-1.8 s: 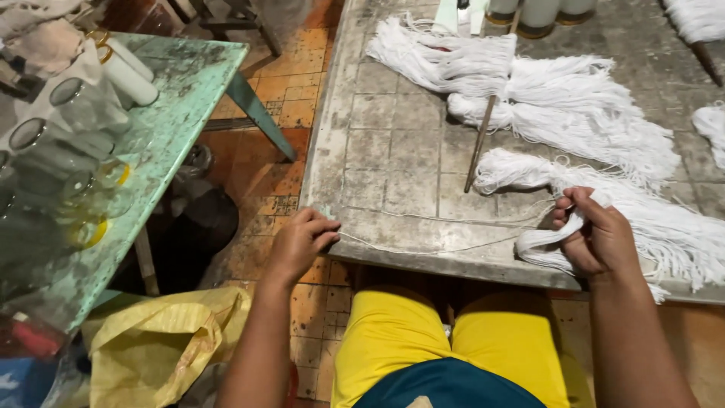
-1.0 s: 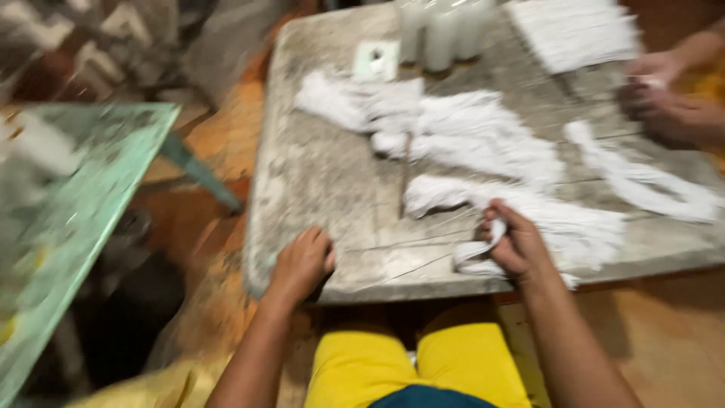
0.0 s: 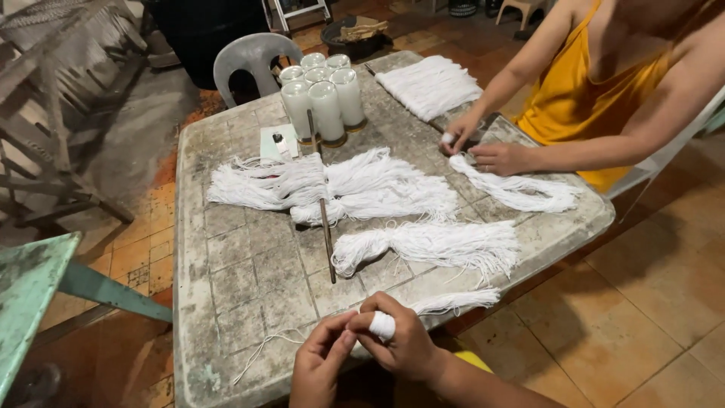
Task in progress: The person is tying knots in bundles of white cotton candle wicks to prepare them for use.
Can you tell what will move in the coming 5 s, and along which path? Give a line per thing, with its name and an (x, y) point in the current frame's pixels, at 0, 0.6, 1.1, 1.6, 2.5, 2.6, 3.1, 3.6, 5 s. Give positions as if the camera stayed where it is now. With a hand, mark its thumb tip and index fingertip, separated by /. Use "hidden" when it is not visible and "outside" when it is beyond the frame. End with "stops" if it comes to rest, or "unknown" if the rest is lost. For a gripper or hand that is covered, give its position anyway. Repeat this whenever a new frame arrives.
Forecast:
small white wick bundle: (421, 307) (441, 339) (398, 319) (408, 314) (607, 239) (490, 247) (457, 293) (459, 295) (411, 297)
single white wick strand: (275, 338) (271, 341) (358, 328) (362, 321) hidden hidden hidden hidden hidden
single white wick strand: hidden hidden hidden hidden hidden hidden hidden (275, 250) (309, 287)
left hand: (351, 334)/(355, 314) (372, 349)/(374, 346) (352, 333)/(349, 325) (362, 327)/(359, 328) (328, 313)/(331, 313) (323, 292)/(324, 291) (342, 255)/(336, 257) (179, 268)/(183, 269) (214, 312)/(205, 302)
right hand: (354, 332)/(352, 327) (354, 345)/(349, 351) (368, 327)/(368, 330) (371, 327)/(372, 324) (565, 231)/(566, 229) (483, 238)/(482, 219) (377, 288)/(370, 253) (372, 291)/(373, 254) (409, 251)/(402, 252)

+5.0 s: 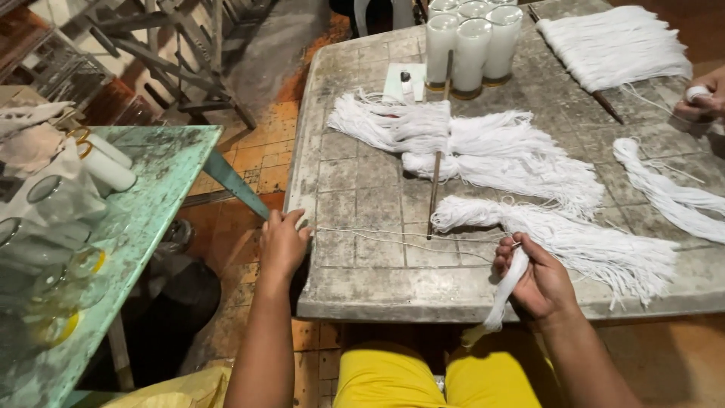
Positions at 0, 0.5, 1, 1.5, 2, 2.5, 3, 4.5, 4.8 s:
small white wick bundle: (506, 286) (508, 285) (502, 288) (495, 288) (544, 297) (532, 302) (532, 303) (487, 306) (499, 306)
single white wick strand: (402, 238) (419, 239) (405, 238) (406, 242) (429, 239) (435, 252) (427, 245) (384, 248) (393, 259)
left hand: (313, 231)/(307, 219) (353, 236)/(351, 234) (327, 220)/(326, 225) (327, 228)/(324, 233) (329, 232)/(320, 217) (349, 228)/(351, 226) (345, 221)/(342, 228) (457, 305)/(465, 285) (448, 307)/(448, 304)
right hand: (521, 238)/(514, 237) (525, 238)/(519, 238) (519, 239)/(518, 240) (507, 243)/(504, 249) (547, 239)/(551, 243) (539, 246)/(549, 249) (528, 255)/(527, 254) (455, 305)/(453, 297) (458, 305)/(462, 308)

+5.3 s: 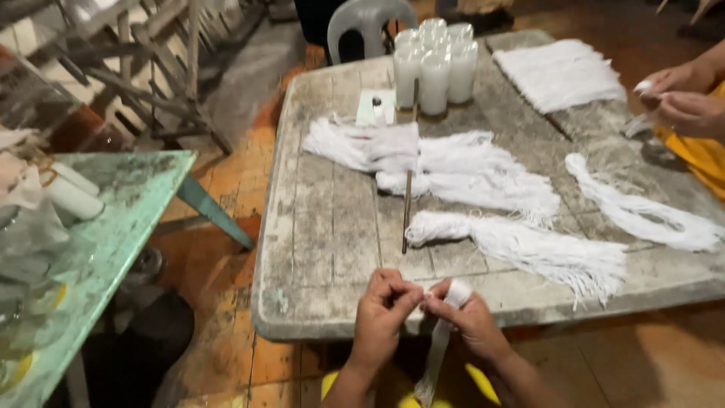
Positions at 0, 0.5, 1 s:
small white wick bundle: (444, 325) (471, 293) (459, 310)
single white wick strand: (424, 294) (431, 296) (407, 278)
right hand: (429, 300)/(432, 302) (439, 294)/(438, 292) (455, 288)/(450, 294)

